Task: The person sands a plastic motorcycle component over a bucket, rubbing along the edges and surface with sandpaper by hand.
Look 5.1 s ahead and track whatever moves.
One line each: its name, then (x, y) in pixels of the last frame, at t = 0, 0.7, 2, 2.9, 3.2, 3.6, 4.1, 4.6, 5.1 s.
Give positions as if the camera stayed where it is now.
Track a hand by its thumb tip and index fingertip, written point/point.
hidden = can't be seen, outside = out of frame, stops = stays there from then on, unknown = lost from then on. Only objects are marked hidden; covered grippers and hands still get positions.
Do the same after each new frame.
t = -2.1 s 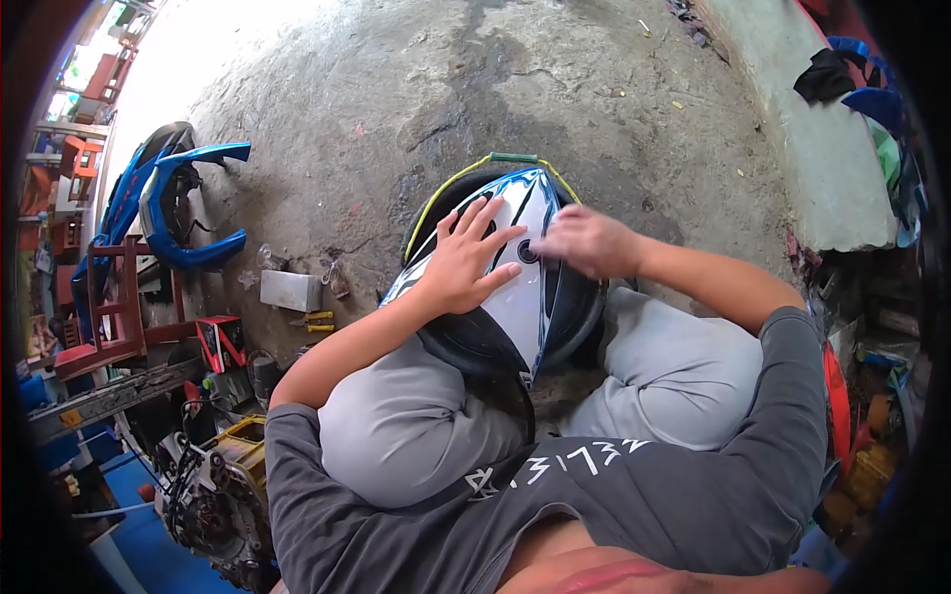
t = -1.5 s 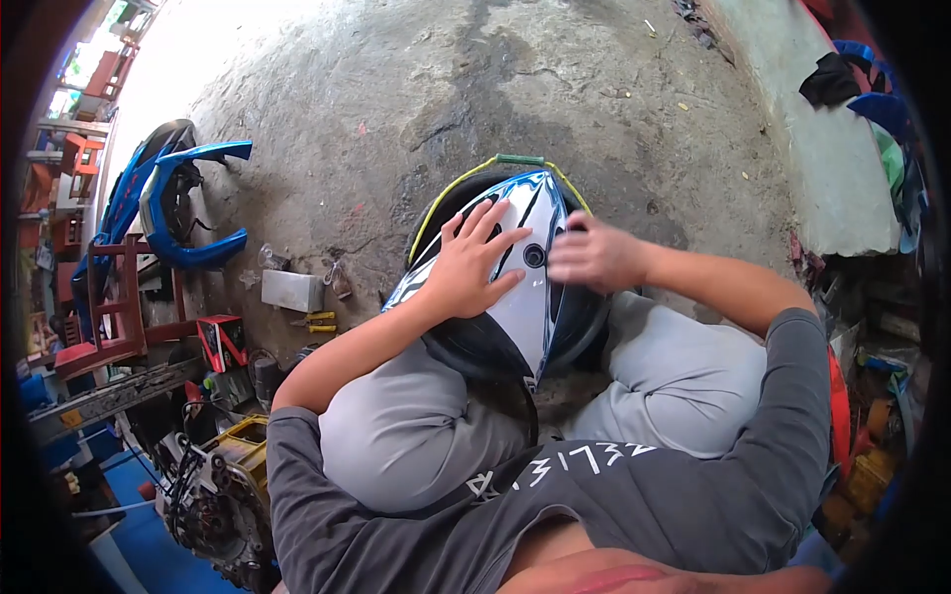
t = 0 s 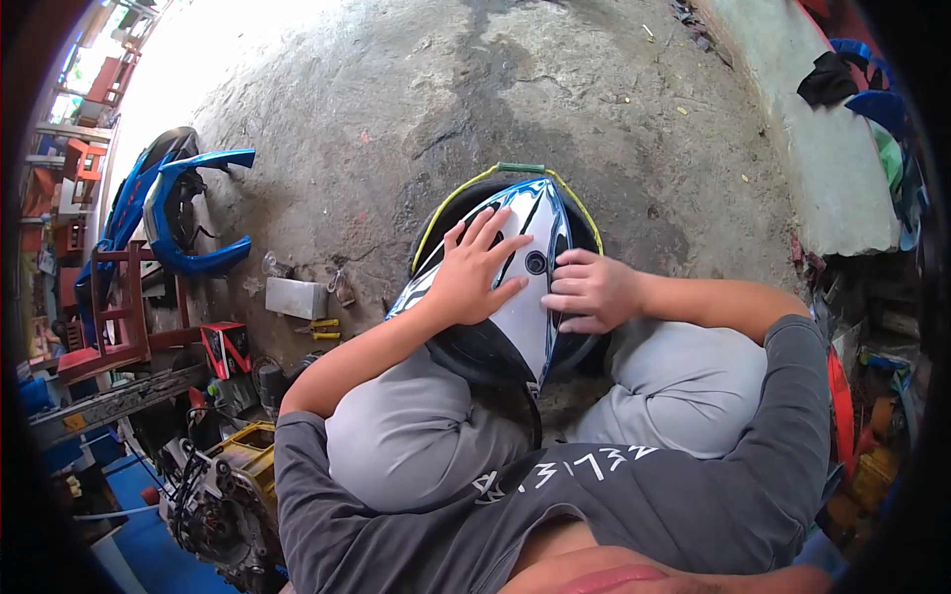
right hand: (566, 329)/(551, 305) (565, 300)/(553, 278) (566, 302)/(555, 294) (566, 311)/(554, 292) (566, 299)/(554, 277) (567, 309)/(553, 284) (569, 288)/(561, 264) (568, 296)/(561, 269) (568, 300)/(561, 280)

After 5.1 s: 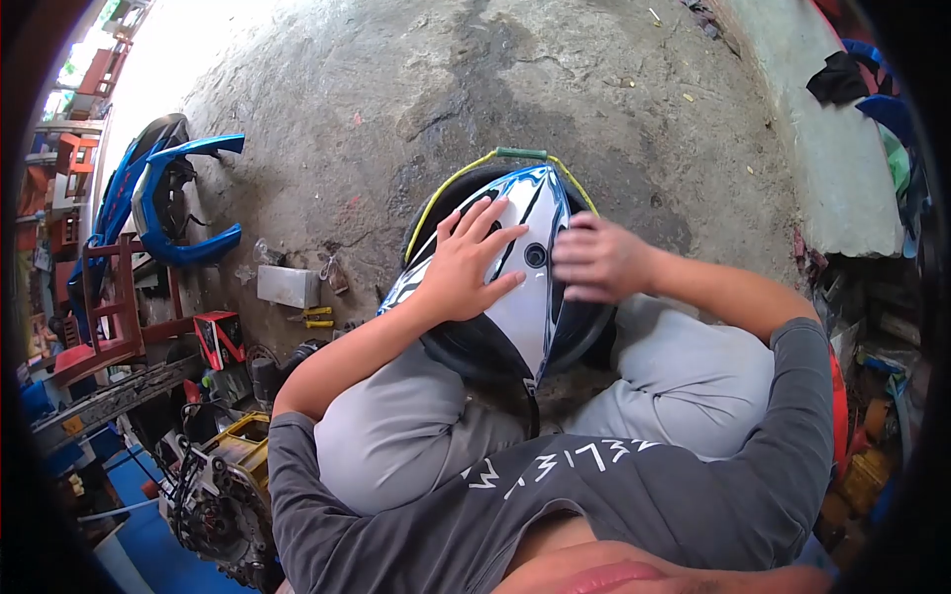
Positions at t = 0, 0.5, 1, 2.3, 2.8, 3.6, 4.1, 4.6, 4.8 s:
small piece of grey sandpaper: hidden hidden hidden (560, 264) (561, 264) (561, 272) (565, 224) (563, 252) (565, 227)
right hand: (569, 296)/(563, 274) (570, 281)/(565, 252) (577, 285)/(577, 264) (573, 295)/(571, 283) (574, 297)/(581, 273) (570, 315)/(582, 290) (574, 256)/(581, 247) (578, 277)/(562, 260) (579, 259)/(567, 240)

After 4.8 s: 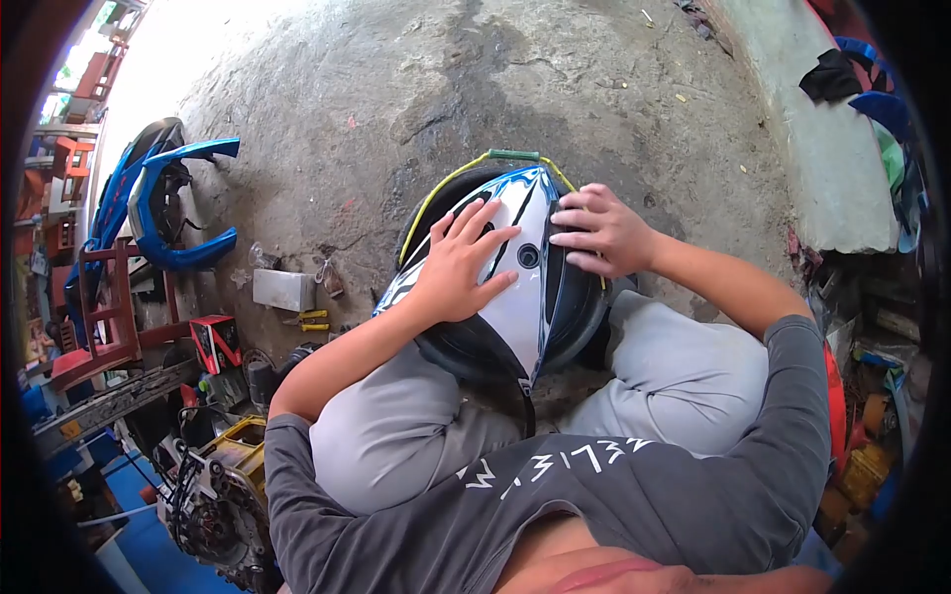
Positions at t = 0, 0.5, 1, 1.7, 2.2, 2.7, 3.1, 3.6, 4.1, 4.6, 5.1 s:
right hand: (572, 259)/(559, 240) (572, 274)/(554, 262) (565, 281)/(552, 262) (566, 286)/(553, 268) (566, 280)/(554, 259) (571, 272)/(554, 232) (566, 270)/(553, 238) (567, 257)/(555, 233) (562, 277)/(548, 245) (566, 247)/(555, 227) (566, 266)/(553, 239)

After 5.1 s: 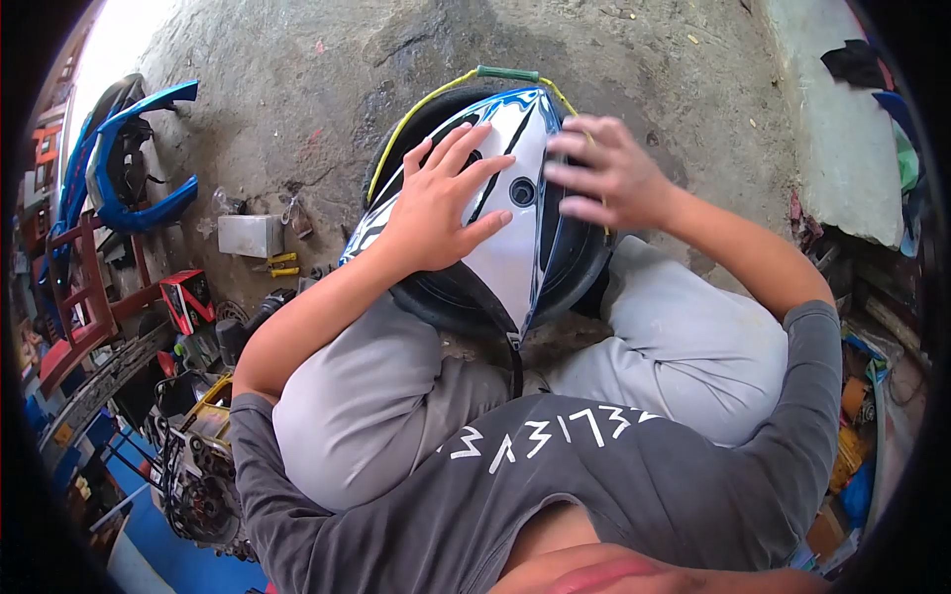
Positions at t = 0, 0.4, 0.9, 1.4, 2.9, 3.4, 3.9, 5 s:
small piece of grey sandpaper: (556, 162) (551, 203) (556, 171) (548, 254) hidden (558, 147) (552, 212) hidden
right hand: (567, 207)/(553, 174) (569, 241)/(550, 213) (571, 222)/(556, 189) (571, 273)/(553, 261) (568, 238)/(560, 218) (566, 200)/(571, 181) (561, 259)/(552, 241) (561, 234)/(549, 196)

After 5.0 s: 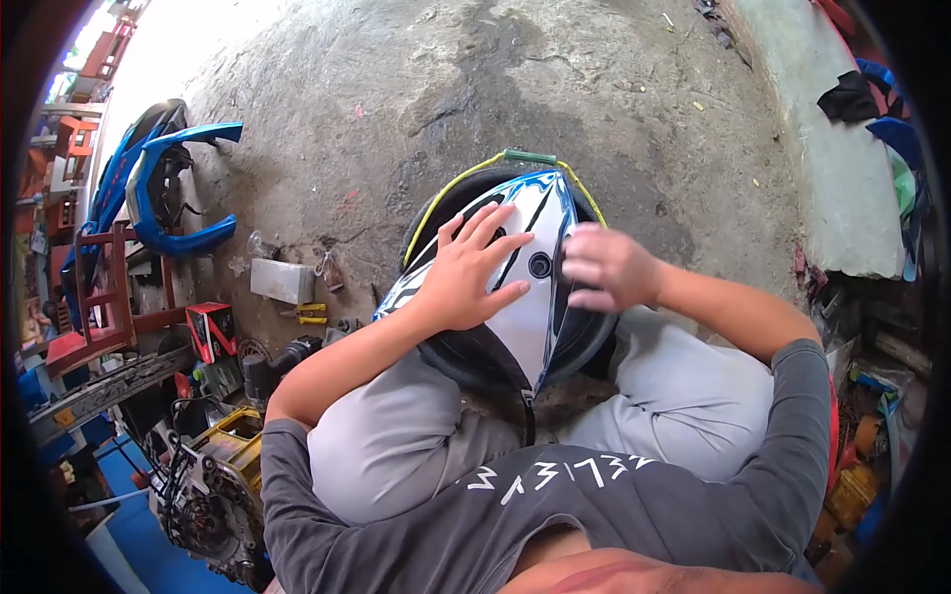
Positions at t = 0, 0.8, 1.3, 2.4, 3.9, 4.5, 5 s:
small piece of grey sandpaper: hidden (566, 247) hidden hidden hidden hidden (615, 228)
left hand: (522, 288)/(529, 239) (522, 288)/(529, 238) (523, 287)/(529, 237) (522, 287)/(529, 237) (525, 299)/(532, 238) (499, 337)/(533, 231) (498, 337)/(534, 222)
right hand: (572, 302)/(562, 269) (571, 297)/(563, 263) (570, 339)/(559, 309) (573, 322)/(562, 292) (577, 292)/(566, 260) (572, 261)/(564, 232) (615, 235)/(617, 221)

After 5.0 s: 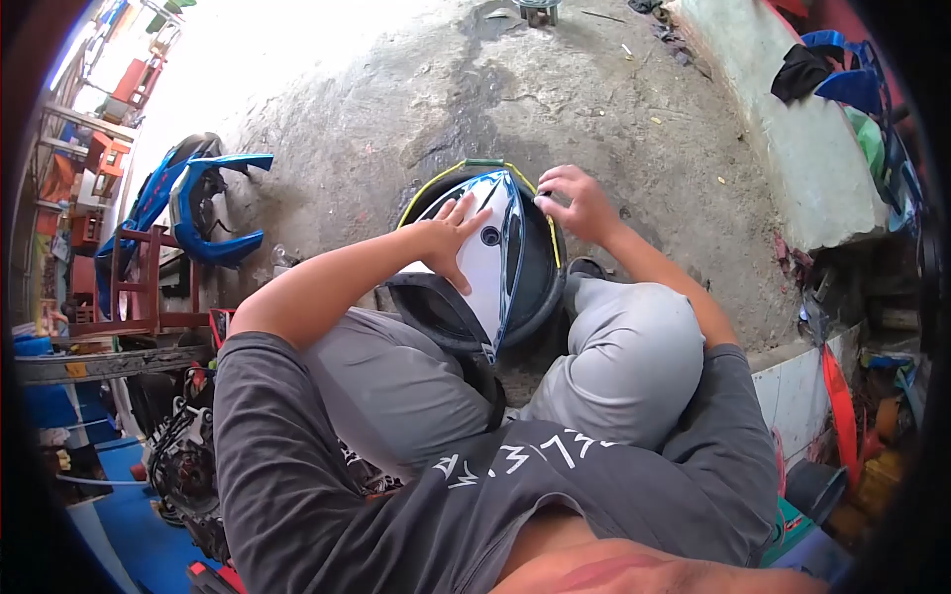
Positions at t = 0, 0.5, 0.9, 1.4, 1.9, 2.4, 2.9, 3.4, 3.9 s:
small piece of grey sandpaper: (541, 198) (611, 165) (565, 176) (518, 204) (517, 232) (518, 212) (515, 213) (507, 224) (504, 227)
left hand: (460, 298)/(488, 209) (466, 293)/(486, 208) (476, 276)/(489, 220) (471, 265)/(485, 214) (457, 260)/(468, 209) (454, 274)/(467, 228) (454, 274)/(468, 226) (455, 280)/(474, 229) (454, 284)/(475, 233)
right hand: (540, 202)/(543, 193) (608, 158)/(619, 164) (550, 156)/(560, 166) (513, 205)/(520, 202) (514, 225)/(516, 214) (518, 219)/(517, 201) (511, 218)/(513, 198) (508, 224)/(506, 210) (504, 225)/(499, 199)

